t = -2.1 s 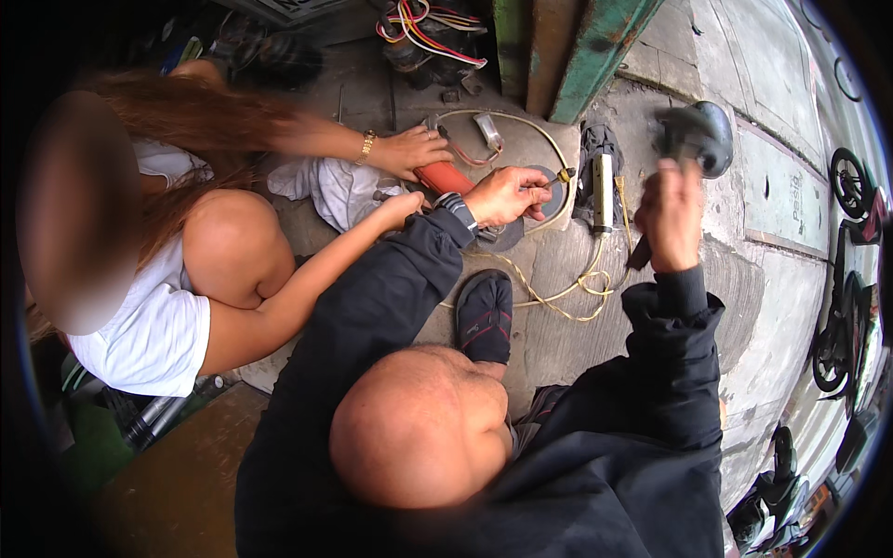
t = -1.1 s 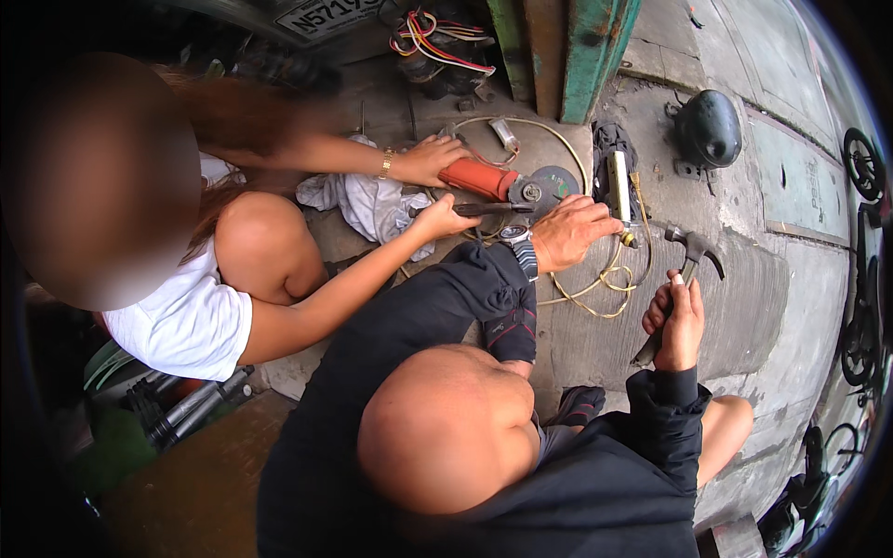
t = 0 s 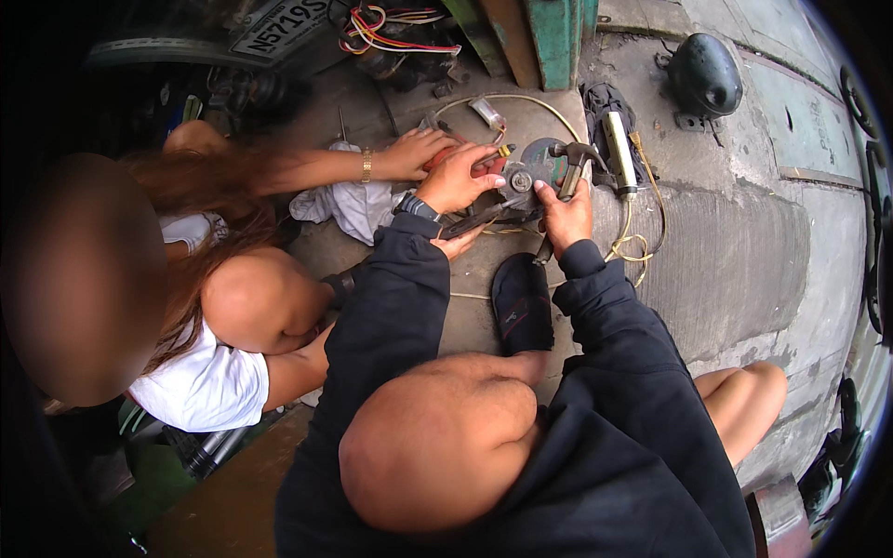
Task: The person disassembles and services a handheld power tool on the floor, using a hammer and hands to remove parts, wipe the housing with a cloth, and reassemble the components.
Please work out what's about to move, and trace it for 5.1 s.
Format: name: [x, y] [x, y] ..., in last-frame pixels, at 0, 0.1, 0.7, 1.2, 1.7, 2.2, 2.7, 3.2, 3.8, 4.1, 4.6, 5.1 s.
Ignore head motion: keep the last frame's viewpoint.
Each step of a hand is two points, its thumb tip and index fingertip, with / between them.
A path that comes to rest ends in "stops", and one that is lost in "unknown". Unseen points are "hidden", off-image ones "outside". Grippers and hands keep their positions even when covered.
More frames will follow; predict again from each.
claw hammer: [571, 174] [567, 170] [567, 133] [586, 161] [595, 269] [591, 276] [587, 267] [585, 263] [580, 270] stops
yellow and black handled screwdriver: [497, 155] [498, 158] [504, 154] [508, 159] [506, 137] [501, 138] [491, 156] [474, 171] [503, 158] [511, 162] [511, 155] [510, 154]
left hand: [503, 182]/[496, 151] [505, 184]/[499, 160] [520, 169]/[511, 170] [522, 171]/[516, 171] [521, 148]/[521, 152] [512, 151]/[509, 149] [499, 166]/[502, 170] [468, 179]/[467, 172] [520, 171]/[513, 166] [531, 170]/[527, 171] stops
right hand: [538, 184]/[557, 183] [538, 178]/[558, 174] [535, 148]/[556, 143] [553, 175]/[572, 169] [600, 291]/[609, 275] [589, 297]/[598, 279] [597, 295]/[602, 274] [598, 296]/[604, 274] [569, 197]/[574, 182] [564, 157]/[562, 145] [568, 160]/[565, 150] [570, 154]/[572, 147]

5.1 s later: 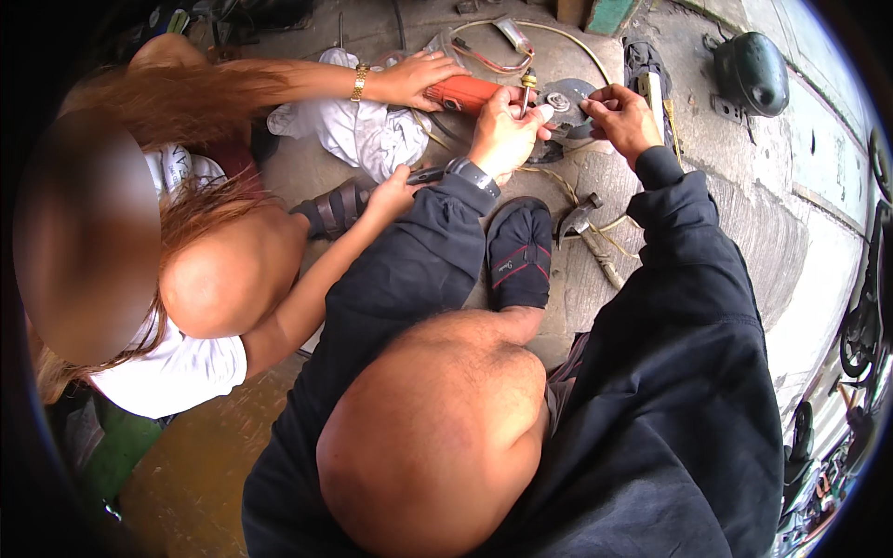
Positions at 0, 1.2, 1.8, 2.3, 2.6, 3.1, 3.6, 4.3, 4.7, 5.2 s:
claw hammer: [592, 237] [592, 237] [592, 237] [592, 237] [592, 237] [592, 237] [582, 226] stops
yellow and black handled screwdriver: [526, 92] [538, 133] [526, 130] [514, 120] [515, 120] [529, 118] [515, 111] [510, 117] [536, 72] [517, 68]
left hand: [544, 119]/[537, 112] [545, 126]/[553, 121] [531, 132]/[538, 130] [526, 126]/[529, 126] [528, 130]/[529, 127] [533, 126]/[538, 126] [533, 123]/[528, 120] [518, 124]/[521, 123] [542, 83]/[531, 64] [525, 84]/[510, 72]
right hand: [592, 106]/[595, 99] [550, 96]/[564, 98] [621, 143]/[598, 162] [629, 96]/[588, 114] [543, 162]/[522, 137] [538, 197]/[521, 185] [578, 244]/[595, 225] [583, 233]/[594, 215] stops

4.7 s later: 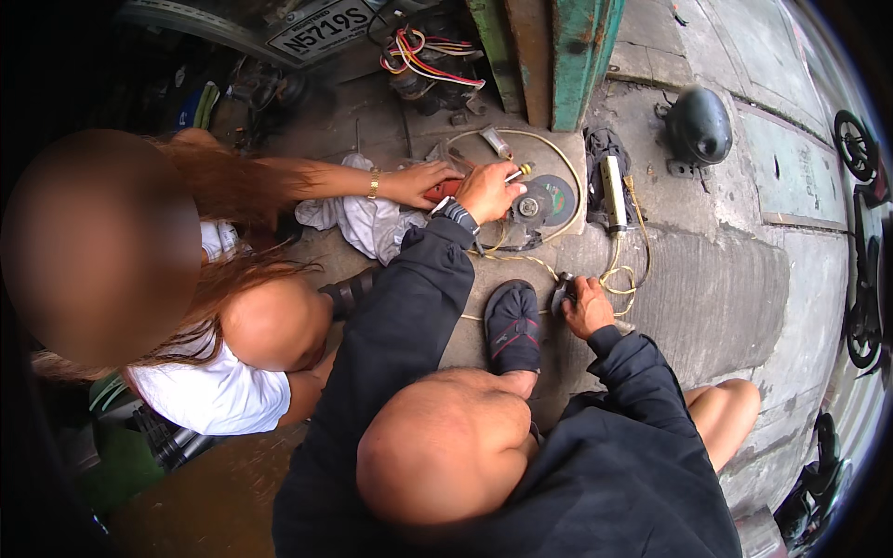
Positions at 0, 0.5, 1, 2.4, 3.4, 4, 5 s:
claw hammer: [567, 296] [567, 296] [568, 297] [570, 302] [594, 302] [601, 305] [677, 257]
yellow and black handled screwdriver: [515, 174] [501, 173] [467, 216] [521, 174] [522, 151] [576, 146] [587, 167]
left hand: [520, 184]/[511, 169] [507, 186]/[496, 176] [484, 237]/[468, 230] [517, 184]/[520, 171] [522, 162]/[532, 159] [573, 157]/[588, 145] [584, 177]/[589, 176]
right hand: [567, 302]/[576, 286] [567, 302]/[575, 286] [570, 304]/[577, 289] [578, 301]/[580, 296] [583, 305]/[597, 296] [592, 302]/[599, 292] [662, 255]/[669, 228]

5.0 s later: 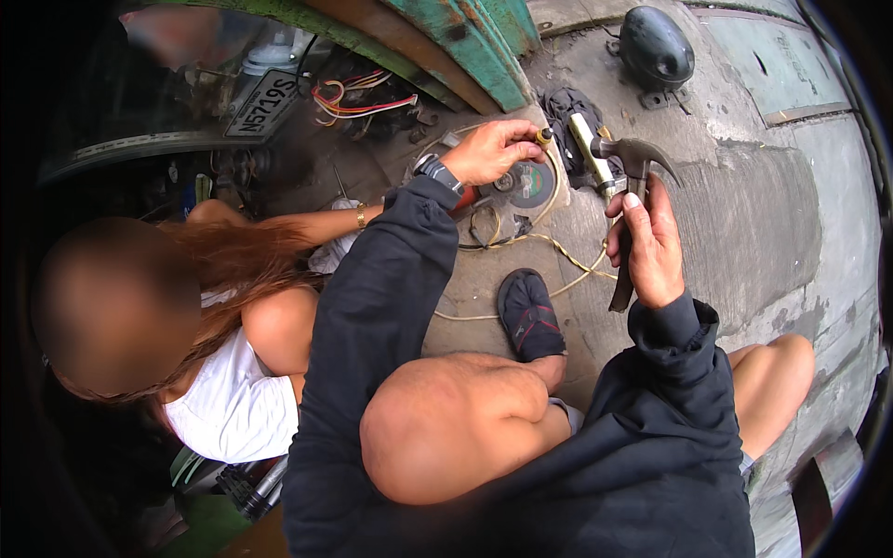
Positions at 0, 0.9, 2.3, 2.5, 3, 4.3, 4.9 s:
claw hammer: [633, 195] [674, 185] [695, 180] [675, 178] [724, 155] [670, 151] [789, 216]
yellow and black handled screwdriver: [537, 138] [549, 163] [533, 145] [534, 139] [528, 147] [536, 127] [550, 139]
left hand: [537, 149]/[544, 146] [544, 171]/[551, 166] [534, 153]/[540, 149] [533, 151]/[537, 148] [524, 159]/[528, 152] [534, 142]/[540, 138] [542, 152]/[549, 148]
right hand: [632, 199]/[637, 168] [679, 184]/[666, 191] [683, 164]/[674, 166] [665, 170]/[657, 177] [726, 136]/[705, 141] [667, 150]/[654, 149] [799, 161]/[780, 172]

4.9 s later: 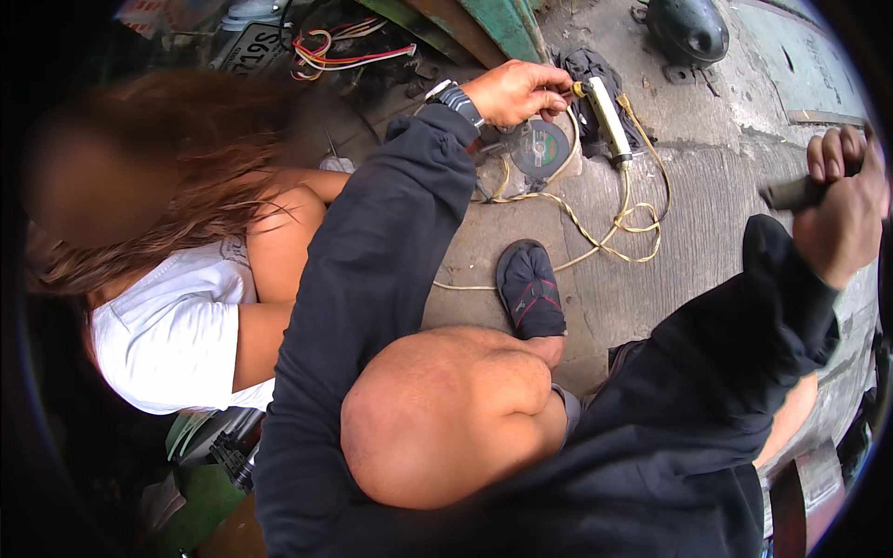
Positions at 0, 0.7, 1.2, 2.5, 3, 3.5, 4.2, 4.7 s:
claw hammer: [830, 181] [716, 69] [742, 68] [682, 138] [663, 133] [693, 127] [647, 184] [635, 179]
yellow and black handled screwdriver: [569, 91] [538, 84] [555, 79] [556, 82] [564, 100] [564, 94] [516, 51] [496, 93]
left hand: [561, 103]/[568, 100] [533, 96]/[539, 95] [550, 93]/[556, 90] [553, 97]/[559, 96] [551, 107]/[565, 105] [554, 104]/[565, 99] [520, 62]/[523, 60] [504, 108]/[495, 105]
right hand: [838, 120]/[819, 131] [708, 61]/[698, 78] [727, 53]/[726, 73] [671, 144]/[662, 154] [657, 132]/[650, 158] [680, 124]/[668, 135] [636, 184]/[634, 198] [627, 182]/[630, 202]

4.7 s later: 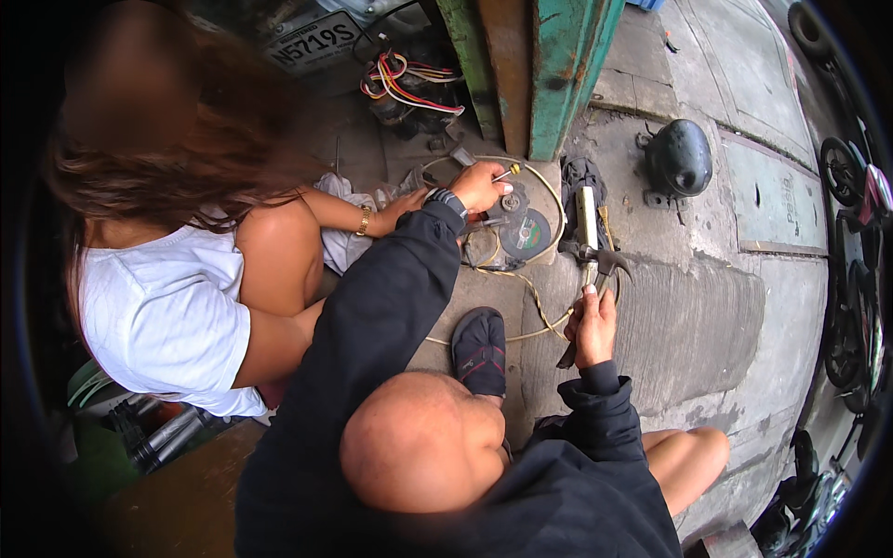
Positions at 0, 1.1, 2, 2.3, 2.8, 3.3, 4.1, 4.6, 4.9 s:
claw hammer: [599, 286] [611, 300] [610, 291] [625, 276] [640, 247] [627, 254] [687, 239] [787, 248] [715, 234]
yellow and black handled screwdriver: [508, 173] [537, 168] [555, 211] [563, 213] [575, 221] [562, 217] [564, 223] [559, 223] [552, 220]
left hand: [510, 190]/[501, 182] [535, 172]/[543, 179] [551, 220]/[558, 226] [558, 221]/[563, 230] [568, 227]/[572, 236] [553, 226]/[559, 231] [550, 240]/[557, 248] [550, 231]/[556, 240] [543, 227]/[547, 234]
right hand: [591, 287]/[589, 302] [606, 298]/[603, 312] [602, 285]/[598, 299] [619, 274]/[612, 283] [645, 251]/[636, 264] [622, 264]/[617, 273] [676, 248]/[674, 262] [759, 238]/[741, 229] [705, 235]/[702, 248]

